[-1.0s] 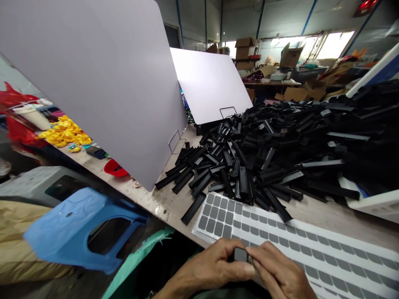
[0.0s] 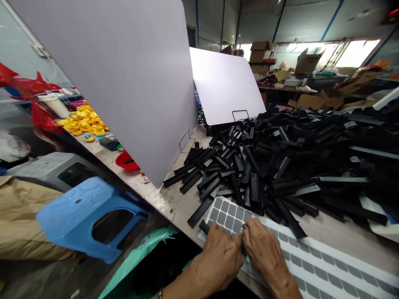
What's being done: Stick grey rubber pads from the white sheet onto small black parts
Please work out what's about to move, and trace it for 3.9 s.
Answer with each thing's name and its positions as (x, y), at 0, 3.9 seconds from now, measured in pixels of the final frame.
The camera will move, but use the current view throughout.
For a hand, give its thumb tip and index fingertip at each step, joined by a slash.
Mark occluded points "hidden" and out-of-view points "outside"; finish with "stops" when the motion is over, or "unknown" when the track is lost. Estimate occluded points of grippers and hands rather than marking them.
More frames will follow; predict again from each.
black plastic part: (201, 211) (209, 233)
left hand: (239, 256)/(241, 234) (245, 247)/(241, 262)

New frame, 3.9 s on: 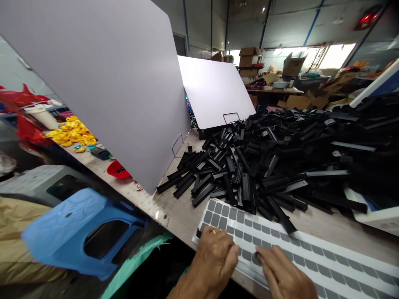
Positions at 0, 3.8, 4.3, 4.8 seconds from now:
black plastic part: hidden (243, 268) (245, 268) (202, 231)
left hand: (235, 245)/(233, 261) (255, 294)/(255, 279) (260, 291)/(262, 280) (238, 247)/(235, 259)

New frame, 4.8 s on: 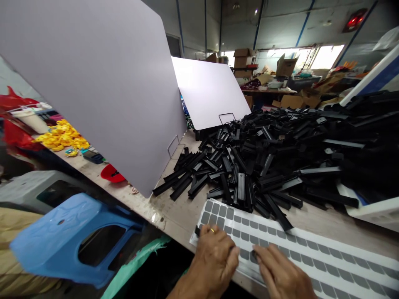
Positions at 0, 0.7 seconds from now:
black plastic part: (199, 233) (200, 216)
left hand: (235, 247)/(232, 260) (230, 230)/(231, 224)

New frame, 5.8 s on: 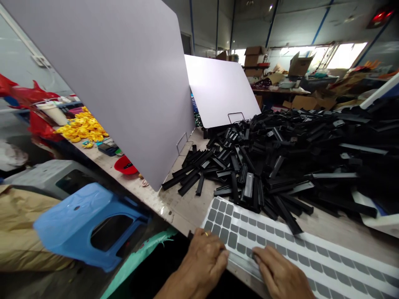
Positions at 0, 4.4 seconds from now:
left hand: (226, 253)/(226, 264) (212, 261)/(209, 274)
right hand: (264, 253)/(254, 256) (254, 265)/(239, 260)

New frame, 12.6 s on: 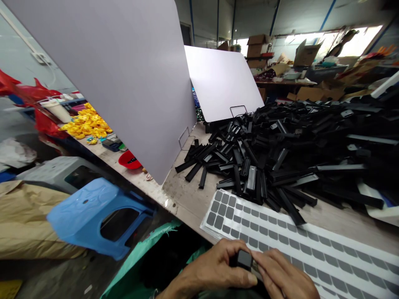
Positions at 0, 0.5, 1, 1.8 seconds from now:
left hand: (258, 286)/(250, 273) (257, 276)/(253, 274) (217, 249)/(221, 260) (219, 227)/(221, 208)

